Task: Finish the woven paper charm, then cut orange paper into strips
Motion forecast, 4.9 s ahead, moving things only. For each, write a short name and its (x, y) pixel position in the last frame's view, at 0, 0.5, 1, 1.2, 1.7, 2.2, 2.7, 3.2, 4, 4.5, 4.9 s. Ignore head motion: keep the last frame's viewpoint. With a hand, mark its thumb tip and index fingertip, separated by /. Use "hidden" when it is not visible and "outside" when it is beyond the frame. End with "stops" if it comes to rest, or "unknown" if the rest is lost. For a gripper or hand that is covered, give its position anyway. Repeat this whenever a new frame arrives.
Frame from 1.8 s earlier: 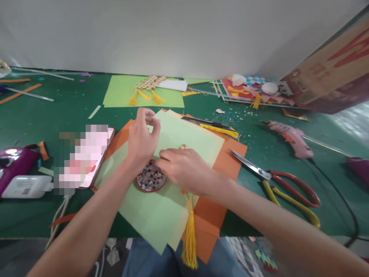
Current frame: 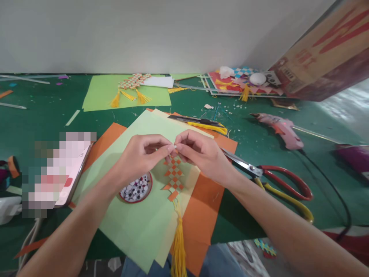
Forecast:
left hand: (174, 148)/(176, 157) (165, 151)/(174, 157) (168, 152)/(174, 157) (172, 150)/(175, 157) (175, 150)/(176, 159) stops

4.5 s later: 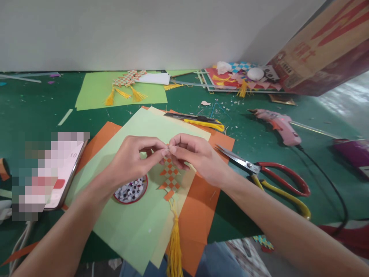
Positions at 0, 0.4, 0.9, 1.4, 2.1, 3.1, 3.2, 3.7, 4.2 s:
left hand: (167, 151)/(169, 160) (169, 152)/(169, 160) (168, 152)/(168, 161) (169, 152)/(169, 160) (167, 152)/(168, 161) (167, 151)/(169, 159) (167, 151)/(169, 158) (167, 147)/(167, 150) (168, 147)/(168, 150)

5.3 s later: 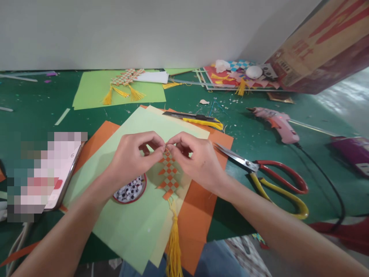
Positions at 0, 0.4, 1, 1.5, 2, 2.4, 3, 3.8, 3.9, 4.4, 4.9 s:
small googly eye: (166, 147) (167, 147) (171, 146) (168, 158) (168, 158) (167, 160) (166, 158) (166, 158) (166, 158) hidden hidden
left hand: (163, 148)/(166, 152) (164, 150)/(166, 155) (159, 146)/(160, 150) (160, 153)/(159, 159) (159, 154)/(159, 159) (159, 154)/(159, 160) (159, 154)/(159, 159) (141, 139)/(147, 137) (143, 136)/(142, 142) (125, 138)/(133, 139) (126, 139)/(134, 140)
right hand: (169, 146)/(170, 152) (169, 147)/(171, 153) (173, 147)/(174, 151) (175, 161)/(174, 168) (179, 163)/(172, 166) (181, 162)/(176, 169) (181, 166)/(175, 174) (180, 145)/(172, 147) (177, 148)/(169, 150) (143, 180)/(133, 180) (135, 177)/(136, 182)

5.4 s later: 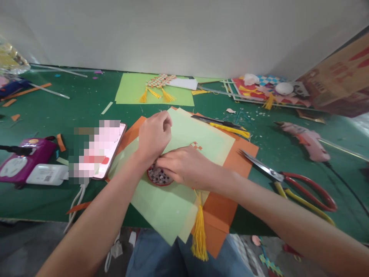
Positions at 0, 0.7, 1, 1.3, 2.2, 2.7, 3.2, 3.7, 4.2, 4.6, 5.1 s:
small googly eye: hidden hidden hidden (166, 163) (211, 137) stops
left hand: (162, 127)/(170, 128) (159, 124)/(167, 125) (158, 124)/(167, 125) (159, 124)/(168, 125) (206, 138)/(208, 145) (207, 140)/(206, 147) stops
right hand: (166, 166)/(167, 173) (165, 163)/(161, 169) (165, 164)/(165, 167) (168, 162)/(171, 166) (214, 136)/(213, 141) (211, 139)/(211, 143) stops

